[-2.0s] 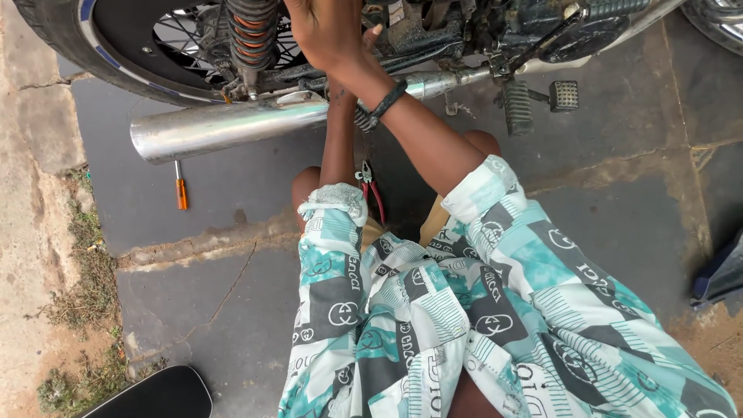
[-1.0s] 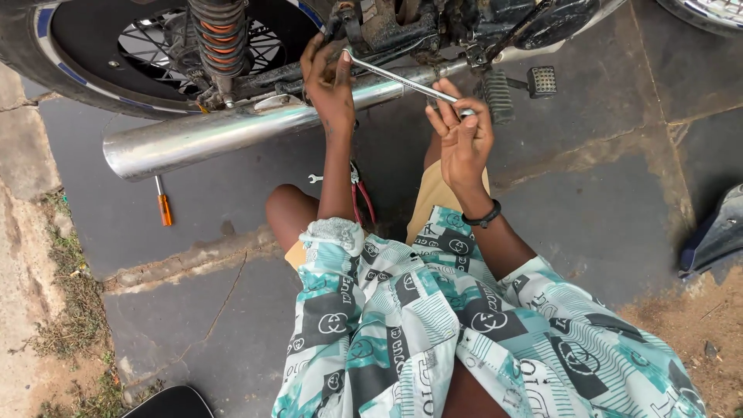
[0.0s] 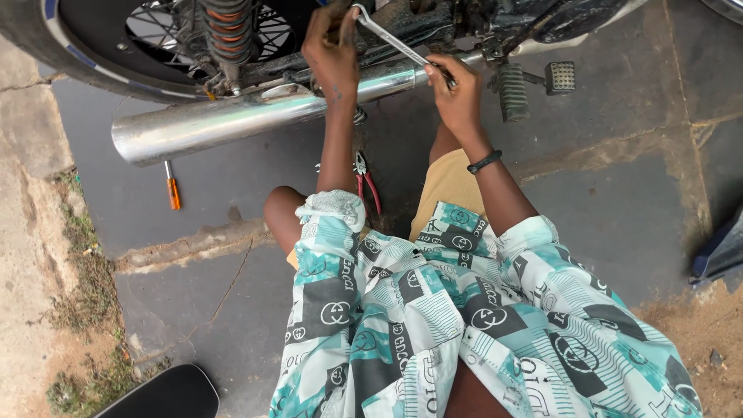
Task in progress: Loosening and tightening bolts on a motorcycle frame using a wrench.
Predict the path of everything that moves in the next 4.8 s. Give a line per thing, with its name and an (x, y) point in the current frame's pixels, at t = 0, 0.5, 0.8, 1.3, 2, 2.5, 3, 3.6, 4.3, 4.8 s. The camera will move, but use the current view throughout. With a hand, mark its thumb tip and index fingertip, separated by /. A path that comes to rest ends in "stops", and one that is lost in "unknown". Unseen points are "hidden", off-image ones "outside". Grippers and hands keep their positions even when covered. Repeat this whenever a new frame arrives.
long silver ring wrench: (403, 48) (396, 41) (395, 46) (387, 48) (441, 18) (454, 7) (421, 17) (362, 35) (443, 30) (446, 25)
left hand: (356, 12)/(348, 3) (352, 23)/(341, 10) (359, 28)/(348, 15) (349, 30)/(333, 25) (372, 14)/outside (375, 13)/outside (378, 23)/outside (354, 34)/(347, 13) (377, 7)/(366, 0) (380, 14)/outside
right hand: (425, 66)/(426, 57) (422, 51)/(423, 47) (413, 60)/(418, 61) (417, 61)/(421, 60) outside outside outside (330, 76)/(338, 88) (562, 17)/(537, 35) (551, 6)/(530, 24)

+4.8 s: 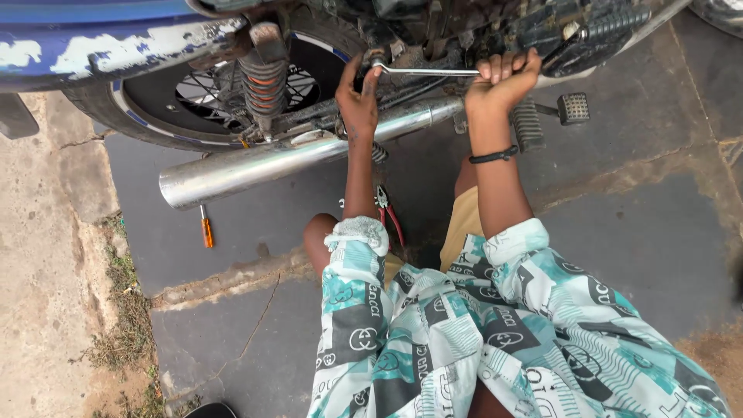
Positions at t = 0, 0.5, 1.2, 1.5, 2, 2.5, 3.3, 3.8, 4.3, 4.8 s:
long silver ring wrench: (441, 72) (428, 80) (405, 95) (389, 105) (424, 71) (427, 62) (422, 63) (419, 63) (418, 58) (353, 76)
left hand: (380, 68)/(361, 51) (374, 77)/(372, 87) (368, 81)/(357, 70) (356, 82)/(339, 66) (362, 69)/(352, 54) (367, 71)/(355, 68) (361, 72)/(349, 65) (359, 73)/(344, 62) (362, 77)/(348, 72) (361, 81)/(339, 89)
right hand: (537, 48)/(519, 65) (316, 25)/(331, 49) (324, 82)/(341, 107) (439, 109)/(433, 135) (529, 45)/(510, 74) (537, 23)/(512, 48) outside/(292, 26) (525, 25)/(506, 54) (519, 15)/(495, 40) (256, 60)/(284, 84)

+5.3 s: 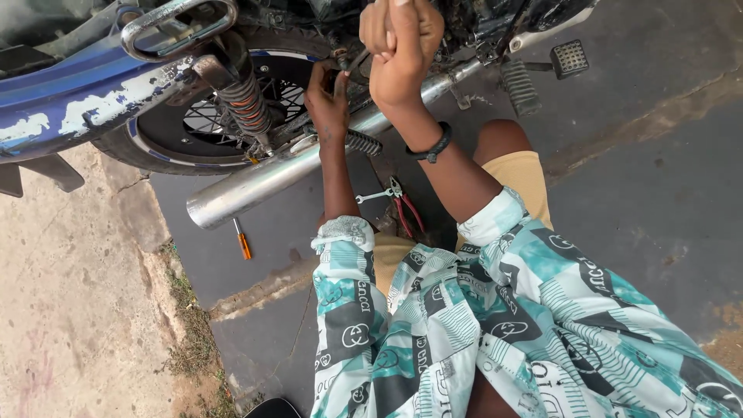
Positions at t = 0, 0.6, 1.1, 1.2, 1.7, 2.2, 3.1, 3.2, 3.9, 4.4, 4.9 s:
long silver ring wrench: (361, 58) (397, 88) (407, 89) (413, 87) (394, 73) (389, 52) (579, 152) (576, 158) (468, 139) (375, 65) (381, 52)
left hand: (348, 71)/(340, 68) (361, 94)/(349, 80) (349, 60)/(332, 46) (345, 61)/(332, 47) (343, 52)/(345, 36) (346, 44)/(350, 27) (358, 43)/(350, 59) (349, 46)/(347, 58) (332, 59)/(349, 62) (341, 54)/(327, 36) (349, 50)/(333, 33)
right hand: (396, 6)/(392, 49) (454, 68)/(449, 94) (427, 114)/(423, 113) (431, 110)/(425, 113) (408, 84)/(416, 87) (412, 48)/(433, 40) (575, 172)/(566, 178) (577, 179)/(570, 185) (484, 153)/(489, 164) (392, 78)/(407, 83) (397, 60)/(409, 61)

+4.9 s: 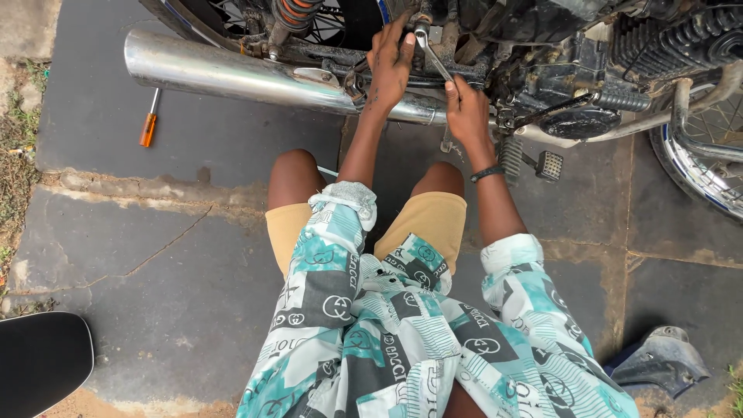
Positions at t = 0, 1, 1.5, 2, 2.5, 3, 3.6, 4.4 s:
long silver ring wrench: (437, 62) (437, 76) (441, 70) (448, 48) (443, 71) (436, 68) (406, 77) (512, 183)
left hand: (414, 38)/(408, 13) (398, 38)/(404, 16) (401, 36)/(408, 19) (396, 39)/(398, 20) (391, 37)/(403, 22) (389, 32)/(392, 26) (361, 40)/(393, 27) (370, 109)/(362, 113)
right hand: (447, 78)/(449, 86) (444, 92)/(446, 105) (448, 87)/(450, 104) (478, 48)/(493, 46) (453, 88)/(455, 101) (447, 80)/(449, 92) (440, 79)/(442, 77) (511, 199)/(502, 210)

